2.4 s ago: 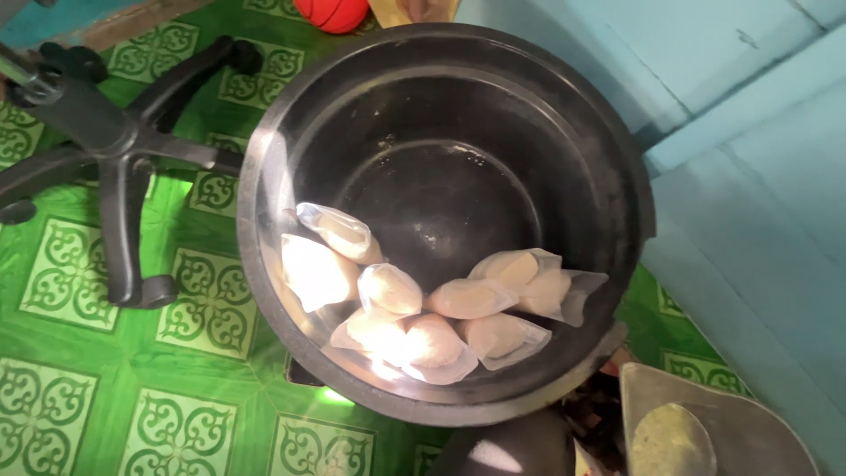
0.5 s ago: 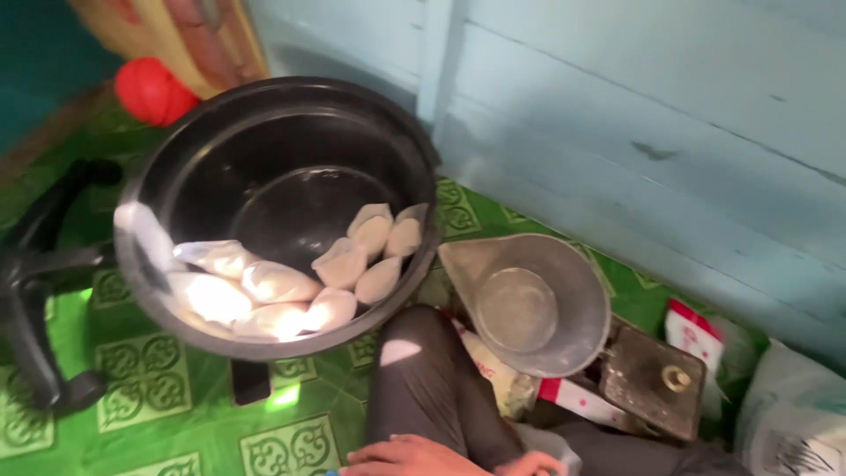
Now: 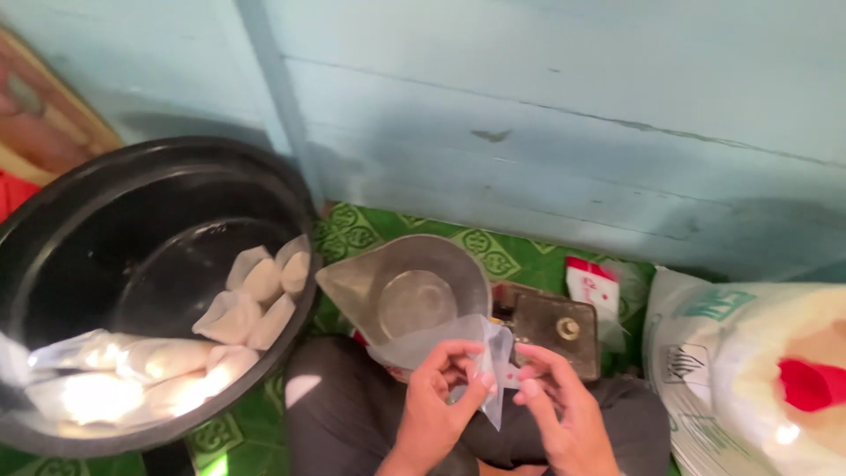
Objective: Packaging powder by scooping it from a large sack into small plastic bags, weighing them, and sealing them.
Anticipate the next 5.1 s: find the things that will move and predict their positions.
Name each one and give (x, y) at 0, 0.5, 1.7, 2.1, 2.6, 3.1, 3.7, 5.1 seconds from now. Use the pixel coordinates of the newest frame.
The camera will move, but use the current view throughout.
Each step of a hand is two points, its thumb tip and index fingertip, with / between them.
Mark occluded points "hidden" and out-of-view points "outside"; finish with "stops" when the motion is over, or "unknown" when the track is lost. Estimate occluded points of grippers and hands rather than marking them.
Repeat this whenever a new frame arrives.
small clear plastic bag: (449, 354) (501, 354) (574, 342) (630, 310) (728, 309) (745, 305) (739, 304) (738, 307)
red plastic scoop cup: (814, 385) (814, 385) (814, 385) (814, 385) (814, 385) (814, 385) (801, 364) (798, 364)
left hand: (488, 388)/(483, 355) (507, 362)/(510, 331) (566, 358)/(590, 355) (620, 355)/(630, 313) (751, 357)/(759, 323) (794, 358)/(783, 329) (797, 358)/(791, 328) (798, 361)/(800, 327)
right hand: (526, 390)/(520, 354) (569, 352)/(562, 350) (605, 346)/(614, 339) (667, 354)/(674, 349) (779, 379)/(776, 339) (823, 370)/(820, 341) (830, 364)/outside (791, 363)/(832, 346)

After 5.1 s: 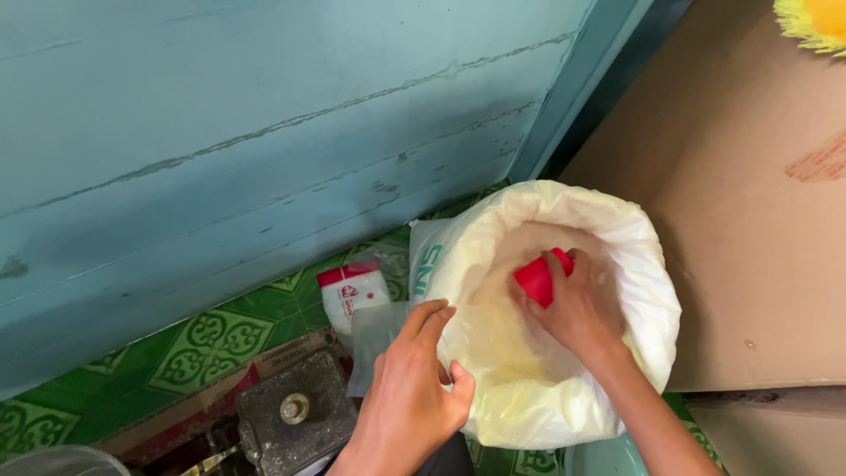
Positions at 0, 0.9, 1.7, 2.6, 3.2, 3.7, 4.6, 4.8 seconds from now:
small clear plastic bag: (381, 341) (380, 342) (380, 348) (383, 355) (383, 359) (385, 361) stops
red plastic scoop cup: (543, 275) (537, 309) (539, 304) (520, 313) (523, 310) (525, 307) (522, 301) (522, 300)
left hand: (454, 371)/(452, 319) (460, 363)/(456, 307) (473, 355)/(466, 299) (486, 363)/(482, 303) (492, 365)/(486, 304) stops
right hand: (520, 296)/(547, 255) (556, 307)/(543, 289) (550, 304)/(550, 278) (501, 319)/(536, 289) (494, 316)/(543, 281) (495, 320)/(545, 283) (488, 323)/(543, 282) (485, 322)/(545, 286)

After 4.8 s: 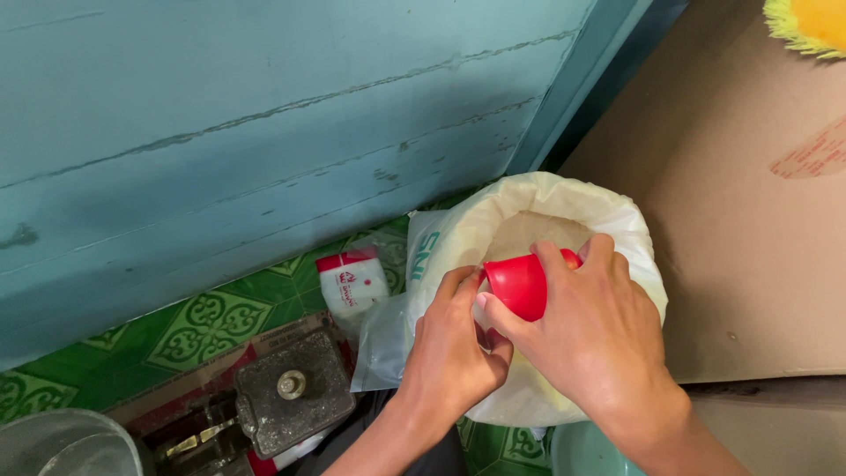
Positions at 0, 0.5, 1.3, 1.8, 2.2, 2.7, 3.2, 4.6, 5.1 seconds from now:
small clear plastic bag: (389, 341) (394, 342) (399, 341) (400, 340) (400, 338) (398, 340) (463, 334) (327, 401) (398, 354)
red plastic scoop cup: (524, 284) (522, 283) (521, 282) (525, 282) (590, 288) (537, 308) hidden (556, 300) (556, 300)
left hand: (497, 343)/(490, 281) (502, 337)/(494, 279) (504, 334)/(501, 282) (505, 334)/(499, 280) (493, 340)/(492, 281) (479, 343)/(490, 283) (469, 353)/(481, 290) (290, 425)/(303, 363) (370, 386)/(375, 330)
right hand: (486, 303)/(547, 269) (490, 305)/(547, 261) (489, 301)/(550, 263) (490, 301)/(553, 259) (600, 293)/(606, 262) (532, 322)/(557, 286) (500, 313)/(518, 336) (373, 381)/(389, 396) (433, 349)/(437, 333)

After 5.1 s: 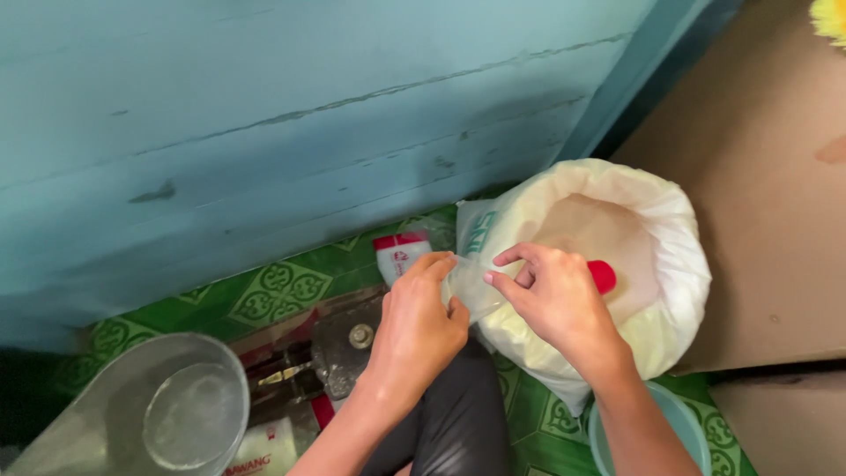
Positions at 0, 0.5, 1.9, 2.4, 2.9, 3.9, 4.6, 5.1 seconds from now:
small clear plastic bag: (471, 284) (517, 284) (530, 290) (536, 286) (532, 284) (538, 290) stops
left hand: (452, 302)/(452, 265) (499, 295)/(500, 255) (517, 294)/(520, 261) (520, 293)/(517, 256) (520, 295)/(521, 256) (536, 298)/(535, 252) (526, 296)/(536, 266) (524, 298)/(519, 270)
right hand: (499, 282)/(500, 274) (542, 267)/(533, 262) (546, 279)/(533, 271) (556, 293)/(548, 261) (594, 267)/(596, 243) (543, 302)/(552, 274) (554, 289)/(557, 285) (559, 289)/(542, 275)

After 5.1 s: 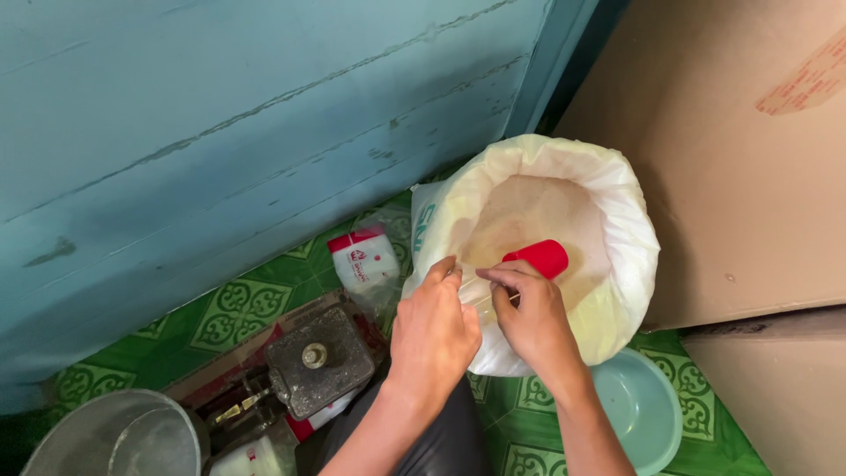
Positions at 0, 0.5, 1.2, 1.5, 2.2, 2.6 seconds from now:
left hand: (457, 312)/(453, 280) (463, 314)/(462, 273) (462, 320)/(460, 272) (472, 328)/(464, 272) (458, 315)/(457, 260) (475, 329)/(462, 257)
right hand: (498, 294)/(480, 279) (487, 298)/(478, 287) (522, 275)/(543, 248) (517, 263)/(535, 232) (489, 304)/(489, 263) (487, 305)/(482, 267)

